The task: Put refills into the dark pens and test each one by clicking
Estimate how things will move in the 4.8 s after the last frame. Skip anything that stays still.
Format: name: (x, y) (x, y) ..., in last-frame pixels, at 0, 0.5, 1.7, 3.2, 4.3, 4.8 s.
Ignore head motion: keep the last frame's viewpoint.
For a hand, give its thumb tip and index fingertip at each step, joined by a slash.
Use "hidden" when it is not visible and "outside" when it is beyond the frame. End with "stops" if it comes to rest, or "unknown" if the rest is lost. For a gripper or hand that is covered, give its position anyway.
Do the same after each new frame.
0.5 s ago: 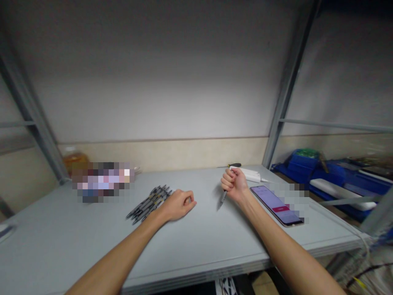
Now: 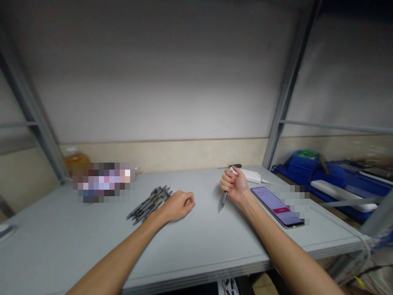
dark click pen: (225, 194) (225, 194) hidden (258, 199) stops
left hand: (193, 203)/(192, 208) (192, 204)/(192, 208) (191, 205)/(192, 208) (192, 205)/(192, 208) (169, 194)/(173, 191) (185, 198)/(192, 195)
right hand: (230, 166)/(234, 177) (228, 167)/(232, 176) (228, 189)/(227, 189) (226, 189)/(228, 186) (223, 190)/(225, 188) (204, 201)/(201, 193)

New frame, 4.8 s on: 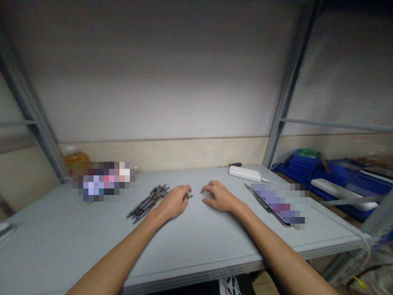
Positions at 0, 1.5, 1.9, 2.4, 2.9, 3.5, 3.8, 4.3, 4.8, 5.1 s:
dark click pen: (186, 197) (200, 195) (199, 192) (197, 187) (196, 185) (193, 182) (192, 181) (184, 177) stops
left hand: (185, 197)/(192, 194) (199, 193)/(197, 207) (196, 192)/(198, 197) (191, 186)/(191, 188) (189, 182)/(186, 185) (185, 177)/(183, 189) (182, 175)/(176, 190) (174, 172)/(170, 184) stops
right hand: (204, 200)/(202, 192) (200, 189)/(204, 194) (204, 186)/(208, 191) (200, 189)/(205, 189) (206, 182)/(206, 185) (208, 182)/(207, 179) (209, 181)/(209, 178) (216, 173)/(215, 170) (213, 175)/(213, 173) (213, 175)/(213, 173)

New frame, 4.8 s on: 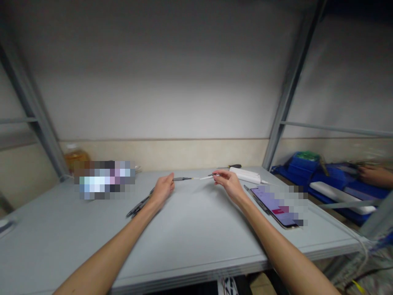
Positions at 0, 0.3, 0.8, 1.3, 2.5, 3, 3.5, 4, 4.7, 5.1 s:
dark click pen: (184, 179) (184, 179) (189, 180) (194, 182) (195, 182) (196, 183) (200, 186) (227, 189) stops
left hand: (175, 173)/(171, 186) (175, 173)/(171, 186) (179, 174)/(174, 188) (188, 182)/(184, 186) (186, 181)/(182, 184) (187, 183)/(185, 182) (189, 187)/(192, 187) (199, 202)/(202, 193) (196, 201)/(195, 203) (195, 201)/(195, 204)
right hand: (213, 176)/(213, 174) (213, 176)/(213, 174) (209, 180)/(210, 177) (208, 177)/(210, 190) (205, 185)/(204, 181) (206, 182)/(207, 187) (209, 182)/(211, 190) (234, 163)/(232, 174) (231, 168)/(235, 177) (231, 167)/(233, 175)

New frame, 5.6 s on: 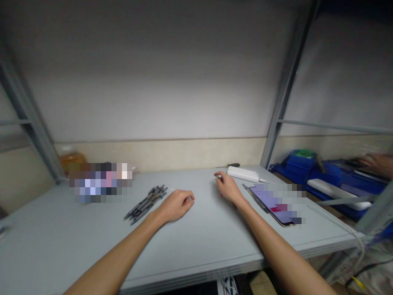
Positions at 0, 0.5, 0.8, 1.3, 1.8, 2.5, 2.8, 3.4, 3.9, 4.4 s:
dark click pen: (220, 178) (229, 184) (233, 186) (242, 192) (251, 198) stops
dark click pen: hidden hidden hidden hidden hidden hidden (167, 191) (167, 191) (161, 192) (158, 195)
left hand: (193, 201)/(194, 204) (193, 202)/(193, 205) (193, 202)/(193, 205) (193, 202)/(194, 205) (178, 194)/(181, 193) (165, 195)/(173, 191) (185, 198)/(192, 195) (188, 200)/(187, 199) (185, 199)/(172, 194) (184, 199)/(180, 197)
right hand: (216, 179)/(212, 176) (229, 184)/(229, 184) (236, 184)/(236, 181) (232, 185)/(230, 184) (229, 186)/(229, 185) (220, 187)/(221, 187) (198, 202)/(196, 197) (204, 195)/(202, 195) stops

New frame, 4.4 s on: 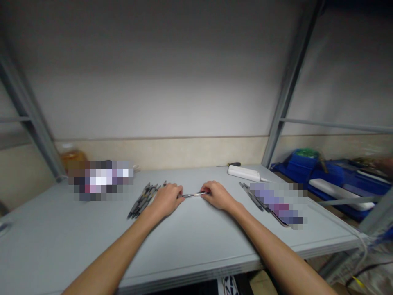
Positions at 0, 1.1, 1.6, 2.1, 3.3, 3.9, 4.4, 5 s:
dark click pen: (192, 195) (199, 196) (199, 194) (197, 192) (192, 185) (191, 181) (192, 180) (183, 173)
left hand: (185, 198)/(181, 196) (196, 196)/(192, 200) (198, 191)/(194, 205) (192, 191)/(192, 199) (183, 178)/(180, 190) (180, 174)/(182, 185) (182, 175)/(179, 188) (174, 170)/(172, 182)
right hand: (204, 195)/(202, 193) (200, 193)/(206, 197) (201, 188)/(205, 192) (202, 188)/(206, 192) (200, 186)/(202, 184) (203, 182)/(205, 181) (205, 179)/(208, 178) (212, 172)/(211, 170)

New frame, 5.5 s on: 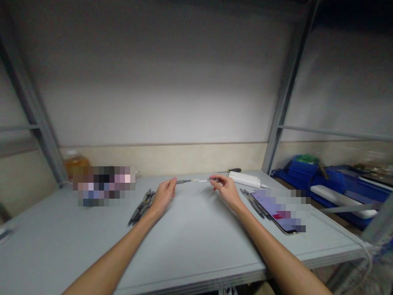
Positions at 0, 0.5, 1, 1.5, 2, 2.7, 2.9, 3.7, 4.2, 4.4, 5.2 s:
dark click pen: (185, 181) (186, 182) (186, 181) (192, 186) (194, 188) (192, 186) (193, 187) (193, 190) (194, 188) (195, 188) (225, 201)
left hand: (176, 177)/(174, 189) (177, 178)/(175, 190) (177, 178)/(175, 189) (185, 184)/(182, 196) (187, 187)/(186, 186) (185, 186)/(184, 186) (186, 187)/(185, 187) (187, 189)/(184, 191) (186, 187)/(186, 187) (187, 188)/(187, 187) (196, 202)/(198, 205)
right hand: (211, 180)/(209, 178) (212, 180)/(209, 178) (211, 179)/(209, 178) (205, 186)/(203, 184) (204, 183)/(204, 198) (204, 186)/(203, 185) (206, 181)/(207, 197) (204, 189)/(203, 193) (205, 186)/(207, 195) (206, 185)/(207, 194) (228, 174)/(231, 182)

